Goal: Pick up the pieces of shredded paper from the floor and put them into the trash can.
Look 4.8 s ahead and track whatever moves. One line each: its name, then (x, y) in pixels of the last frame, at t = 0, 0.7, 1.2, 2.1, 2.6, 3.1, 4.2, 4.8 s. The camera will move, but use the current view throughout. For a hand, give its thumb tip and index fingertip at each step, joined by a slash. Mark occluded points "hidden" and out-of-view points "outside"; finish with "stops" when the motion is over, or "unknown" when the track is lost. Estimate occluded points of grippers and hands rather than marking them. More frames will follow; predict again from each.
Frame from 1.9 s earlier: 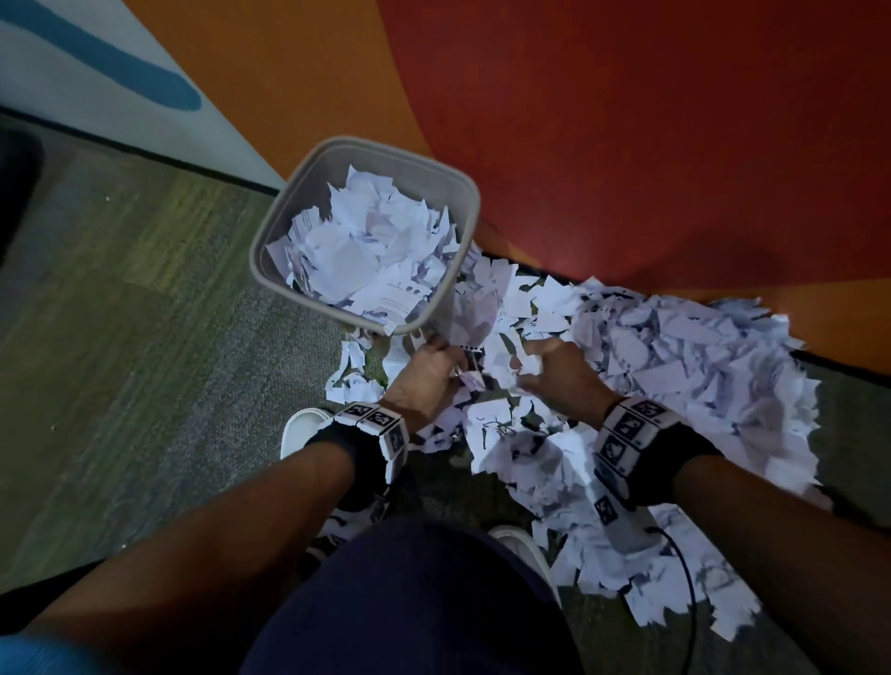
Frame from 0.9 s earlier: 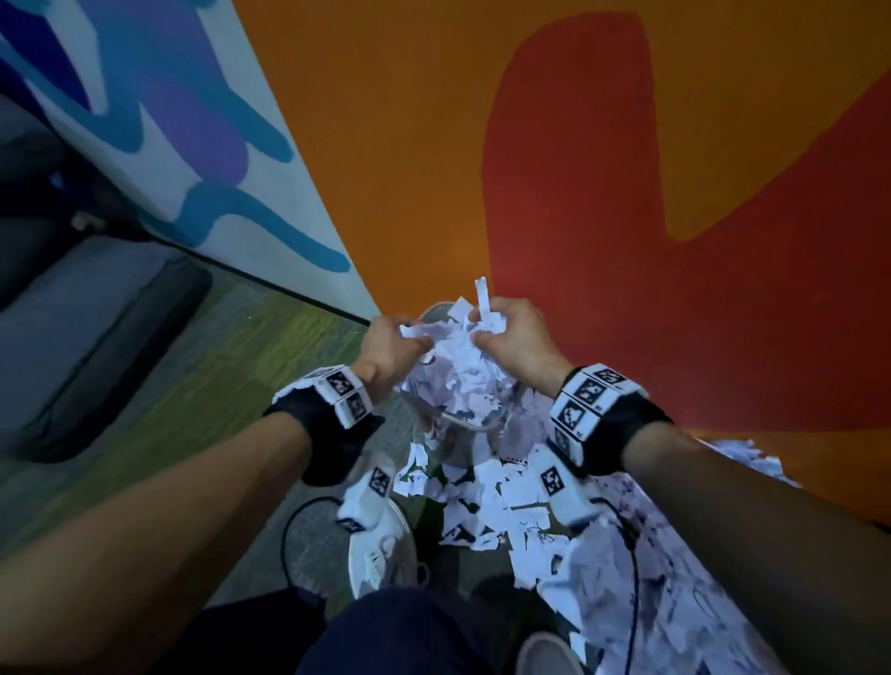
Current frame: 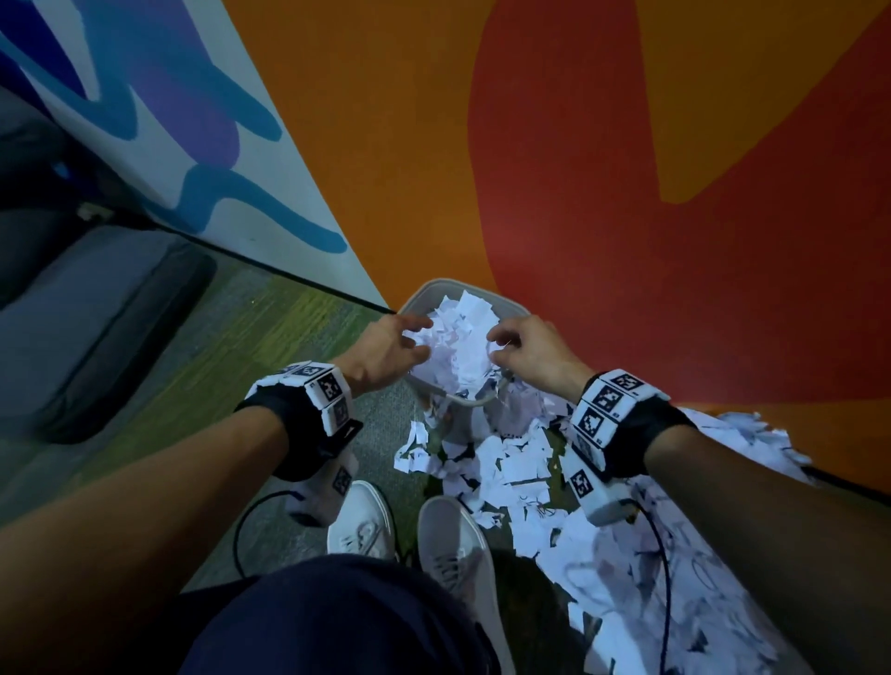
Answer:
bunch of white paper scraps: (504, 470) (504, 470) (480, 472) (495, 422) (468, 332) hidden hidden hidden
bunch of white paper scraps: hidden hidden hidden hidden hidden (495, 514) (492, 510) (485, 493)
left hand: (431, 351)/(434, 328) (455, 466)/(449, 461) (477, 506)/(462, 448) (471, 439)/(471, 420) (458, 337)/(457, 305) (449, 374)/(448, 376) (473, 492)/(481, 485) (468, 484)/(495, 463)
right hand: (494, 355)/(489, 337) (517, 469)/(524, 447) (489, 498)/(502, 444) (527, 417)/(538, 410) (479, 337)/(482, 326) (496, 349)/(495, 328) (499, 525)/(513, 479) (501, 509)/(494, 477)

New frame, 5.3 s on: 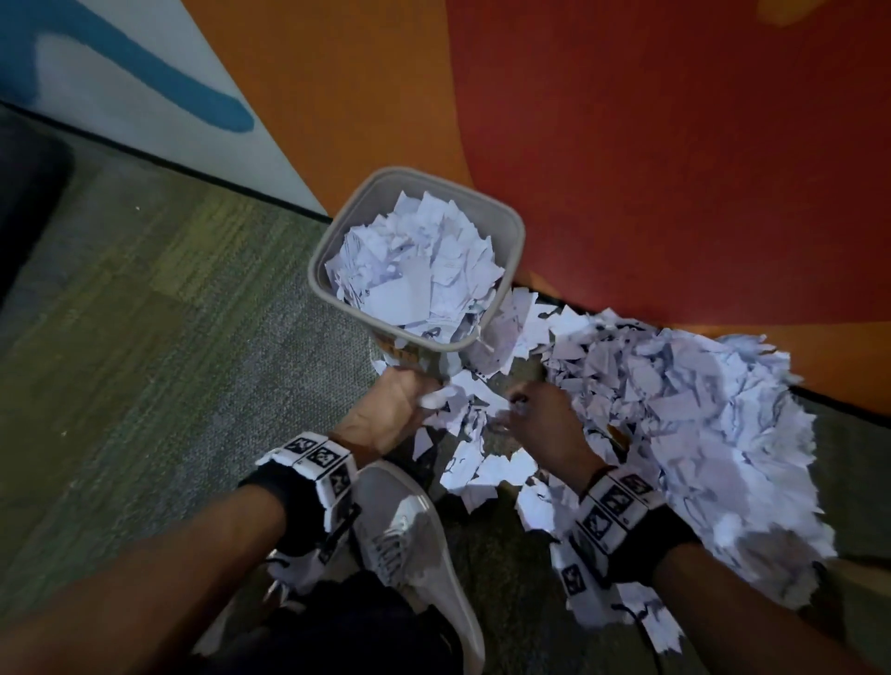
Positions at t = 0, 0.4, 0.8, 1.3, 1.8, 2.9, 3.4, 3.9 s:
bunch of white paper scraps: (466, 399) (476, 311) (426, 228) hidden hidden hidden hidden hidden
bunch of white paper scraps: hidden hidden hidden hidden (516, 497) (457, 450) (444, 416) (438, 415)
left hand: (435, 388)/(439, 385) (440, 349)/(433, 369) (414, 263)/(414, 241) (392, 244)/(411, 216) (500, 397)/(507, 403) (441, 437)/(458, 407) (409, 404)/(417, 395) (395, 381)/(377, 357)
right hand: (503, 413)/(506, 415) (508, 309)/(509, 302) (428, 254)/(429, 225) (493, 246)/(476, 211) (559, 392)/(543, 381) (467, 480)/(466, 464) (450, 405)/(485, 376) (452, 395)/(468, 376)

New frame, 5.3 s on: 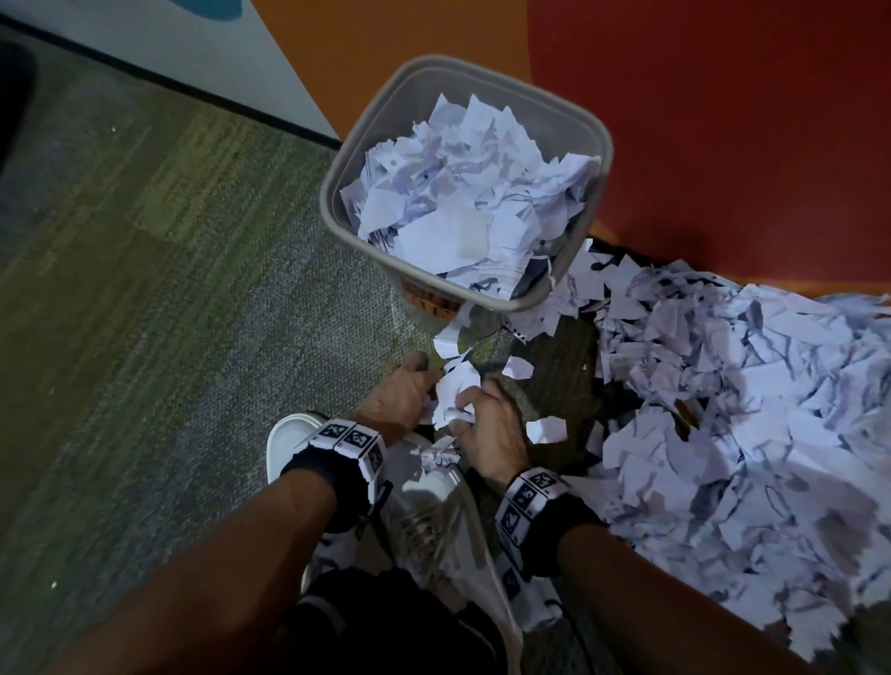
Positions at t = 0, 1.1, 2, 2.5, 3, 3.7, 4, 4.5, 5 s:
bunch of white paper scraps: (454, 392) (535, 145) hidden hidden hidden hidden hidden hidden hidden
small handful of white paper scraps: hidden hidden (455, 386) (455, 386) (451, 387) (456, 369) (447, 374) (462, 369) (444, 171)
small wad of white paper scraps: hidden hidden (554, 486) (554, 486) (556, 435) (522, 364) (517, 370) (587, 397) hidden
left hand: (427, 406)/(443, 382) (473, 193)/(458, 174) (441, 406)/(449, 409) (455, 457)/(463, 445) (458, 407)/(452, 378) (457, 395)/(468, 401) (422, 382)/(447, 387) (479, 386)/(499, 379) (474, 212)/(483, 176)
right hand: (459, 425)/(460, 409) (533, 196)/(542, 172) (524, 436)/(518, 439) (486, 460)/(487, 439) (539, 448)/(551, 422) (508, 374)/(514, 355) (505, 377)/(514, 381) (515, 374)/(529, 373) (546, 179)/(566, 168)

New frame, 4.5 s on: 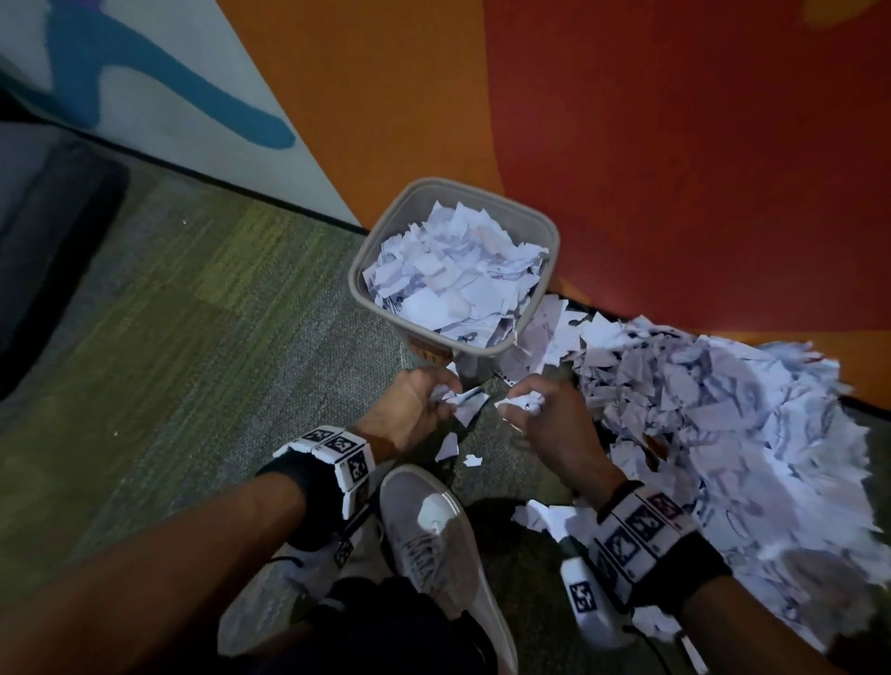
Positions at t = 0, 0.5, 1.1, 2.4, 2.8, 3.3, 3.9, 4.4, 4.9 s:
small handful of white paper scraps: (450, 397) (426, 268) hidden hidden hidden hidden hidden hidden hidden
small wad of white paper scraps: (522, 404) (554, 253) hidden hidden hidden hidden hidden hidden hidden
few white paper scraps: hidden (445, 393) (445, 393) (447, 392) (447, 390) (451, 399) (449, 441) (455, 446) (453, 430)
few folded white paper scraps: hidden (468, 413) (468, 413) (472, 407) (485, 439) (479, 464) (485, 448) (488, 446) (519, 425)
left hand: (467, 414)/(482, 408) (450, 287)/(456, 265) (391, 237)/(393, 198) (449, 394)/(440, 393) (459, 397)/(437, 397) (445, 391)/(445, 390) (442, 440)/(447, 431) (447, 452)/(454, 444) (457, 445)/(455, 433)
right hand: (496, 406)/(508, 405) (498, 265)/(510, 258) (528, 278)/(507, 223) (462, 412)/(477, 399) (480, 447)/(485, 437) (475, 470)/(471, 470) (468, 453)/(474, 456) (470, 452)/(477, 453) (500, 432)/(502, 432)

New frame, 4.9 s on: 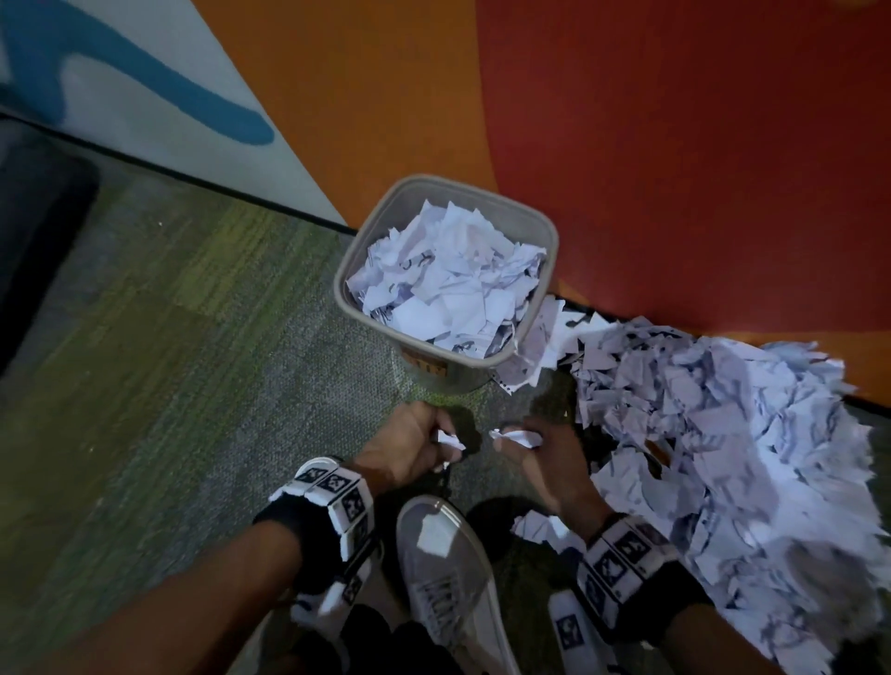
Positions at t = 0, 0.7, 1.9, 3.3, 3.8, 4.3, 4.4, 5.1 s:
handful of white paper scraps: (557, 334) hidden (553, 306) hidden hidden (548, 337) stops
left hand: (453, 459)/(451, 446) (418, 261)/(424, 216) unknown
right hand: (498, 444)/(500, 444) (491, 287)/(498, 249) (554, 309)/(547, 295) unknown

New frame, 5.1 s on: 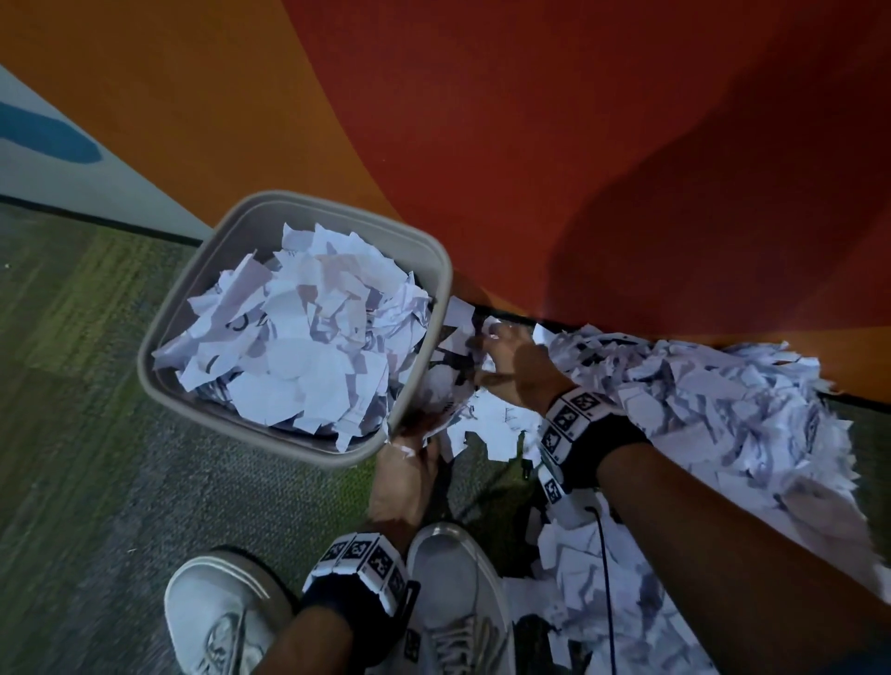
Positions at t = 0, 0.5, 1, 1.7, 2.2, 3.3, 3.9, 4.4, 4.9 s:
handful of white paper scraps: (487, 359) (510, 394) (620, 357) (287, 283) hidden hidden hidden hidden hidden
thin bunch of white paper scraps: (443, 415) (445, 420) (488, 465) (242, 303) hidden hidden hidden hidden hidden
small clump of white paper scraps: hidden hidden hidden hidden hidden hidden (484, 403) (501, 402) (561, 310)
left hand: (427, 435)/(440, 428) (452, 438)/(452, 419) (512, 476)/(530, 453) (266, 352)/(287, 288) (273, 369)/(293, 308) (516, 460)/(517, 448) (448, 448)/(461, 394) (456, 440)/(470, 423) (524, 424)/(546, 421)
right hand: (477, 372)/(471, 341) (511, 413)/(509, 393) (593, 369)/(585, 331) (272, 337)/(287, 235) (337, 347)/(338, 315) (570, 427)/(544, 432) (488, 431)/(485, 379) (503, 418)/(495, 409) (543, 342)/(541, 323)

